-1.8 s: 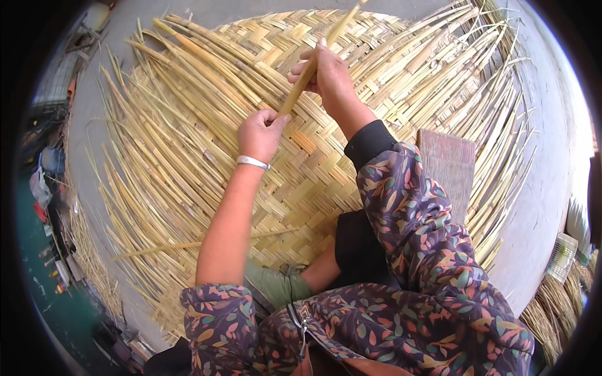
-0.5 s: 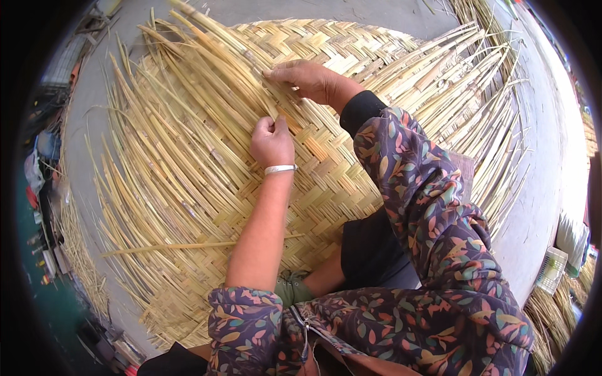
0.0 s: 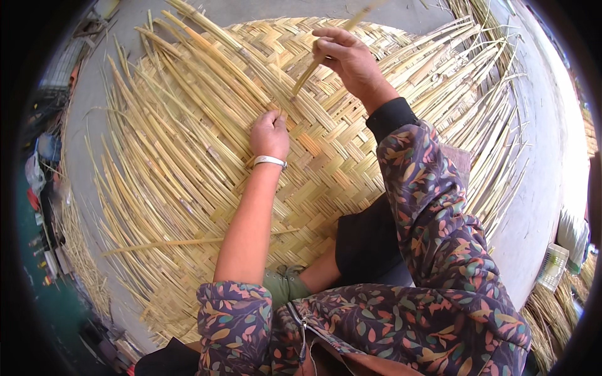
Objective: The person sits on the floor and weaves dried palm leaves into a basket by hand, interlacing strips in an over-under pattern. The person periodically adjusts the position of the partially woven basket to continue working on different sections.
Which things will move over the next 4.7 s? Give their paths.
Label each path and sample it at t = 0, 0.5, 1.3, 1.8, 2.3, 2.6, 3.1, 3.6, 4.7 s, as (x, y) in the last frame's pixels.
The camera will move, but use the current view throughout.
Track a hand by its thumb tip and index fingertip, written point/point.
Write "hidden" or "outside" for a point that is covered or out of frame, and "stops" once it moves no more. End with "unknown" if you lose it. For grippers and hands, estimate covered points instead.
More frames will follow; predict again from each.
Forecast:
pale yellow palm strip: (322, 56) (320, 73) (339, 74) (350, 77) (317, 106) (317, 106) hidden hidden hidden
long golden palm strip: (198, 242) (198, 242) (198, 242) (198, 242) (198, 242) (176, 245) (172, 254) (135, 251) (185, 243)
left hand: (283, 115)/(279, 114) (285, 115)/(283, 112) (284, 139)/(284, 123) (292, 144)/(288, 124) (253, 191)/(247, 177) (202, 242)/(197, 230) (224, 231)/(213, 231) (81, 302)/(76, 290) (183, 252)/(187, 253)
right hand: (324, 41)/(315, 35) (308, 72)/(301, 67) (325, 86)/(322, 80) (326, 91)/(323, 87) (299, 145)/(296, 137) (262, 230)/(266, 228) (258, 205)/(248, 199) (278, 169)/(274, 166) (203, 190)/(201, 191)

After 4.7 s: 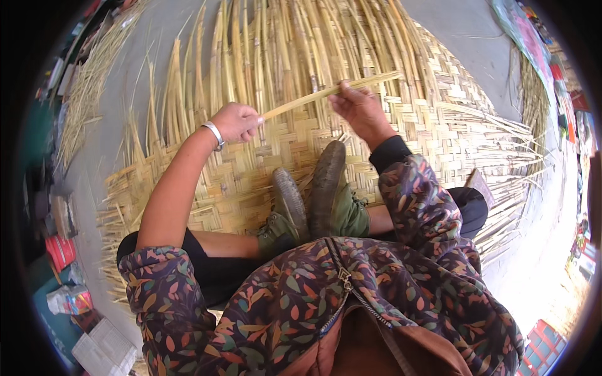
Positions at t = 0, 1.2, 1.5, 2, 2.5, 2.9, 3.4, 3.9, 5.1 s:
long golden palm strip: (277, 111) (388, 122) (402, 87) (279, 80) (252, 90) (254, 86) (249, 86) (250, 85) (258, 90)
left hand: (262, 119)/(259, 126) (259, 87)/(261, 88) (296, 127)/(297, 122) (285, 84)/(284, 88) (258, 87)/(260, 89) (260, 82)/(261, 81) (254, 87)/(254, 89) (252, 84)/(254, 82) (257, 83)/(247, 85)
right hand: (345, 85)/(340, 85) (384, 122)/(376, 113) (419, 90)/(409, 87) (320, 70)/(311, 76) (313, 83)/(314, 84) (317, 81)/(315, 76) (301, 79)/(305, 80) (293, 76)/(301, 83) (308, 81)/(305, 81)

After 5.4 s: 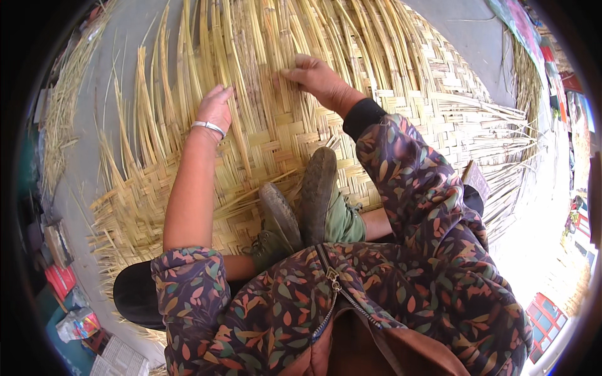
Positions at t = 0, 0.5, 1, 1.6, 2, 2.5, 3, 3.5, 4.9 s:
long golden palm strip: (233, 99) (232, 98) (249, 74) (316, 93) (321, 93) (309, 94) (313, 102) (314, 105) (305, 85)
left hand: (232, 85)/(221, 87) (234, 87)/(243, 82) (245, 85)/(250, 84) (231, 108)/(224, 114) (230, 107)/(226, 111) (233, 111)/(229, 113) (255, 120)/(253, 110) (271, 124)/(272, 112) (308, 92)/(302, 97)
right hand: (283, 70)/(277, 75) (274, 38)/(259, 52) (271, 36)/(265, 44) (346, 86)/(343, 86) (362, 84)/(358, 86) (344, 85)/(341, 84) (346, 93)/(341, 94) (334, 97)/(329, 98) (312, 76)/(317, 75)

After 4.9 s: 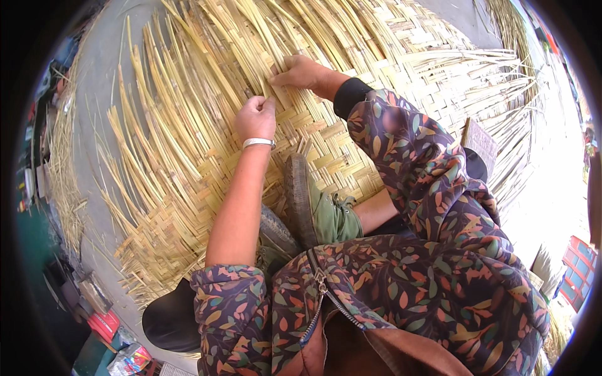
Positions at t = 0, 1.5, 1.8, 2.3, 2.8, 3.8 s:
long golden palm strip: (266, 92) (323, 82) (303, 73) (292, 71) (294, 73) (301, 75)
left hand: (271, 99)/(268, 104) (315, 89)/(309, 85) (307, 80)/(300, 86) (298, 81)/(296, 89) (300, 82)/(297, 88) (312, 81)/(308, 78)
right hand: (268, 82)/(275, 79) (345, 67)/(333, 63) (317, 35)/(308, 47) (301, 58)/(302, 64) (310, 58)/(309, 58) (348, 72)/(343, 66)

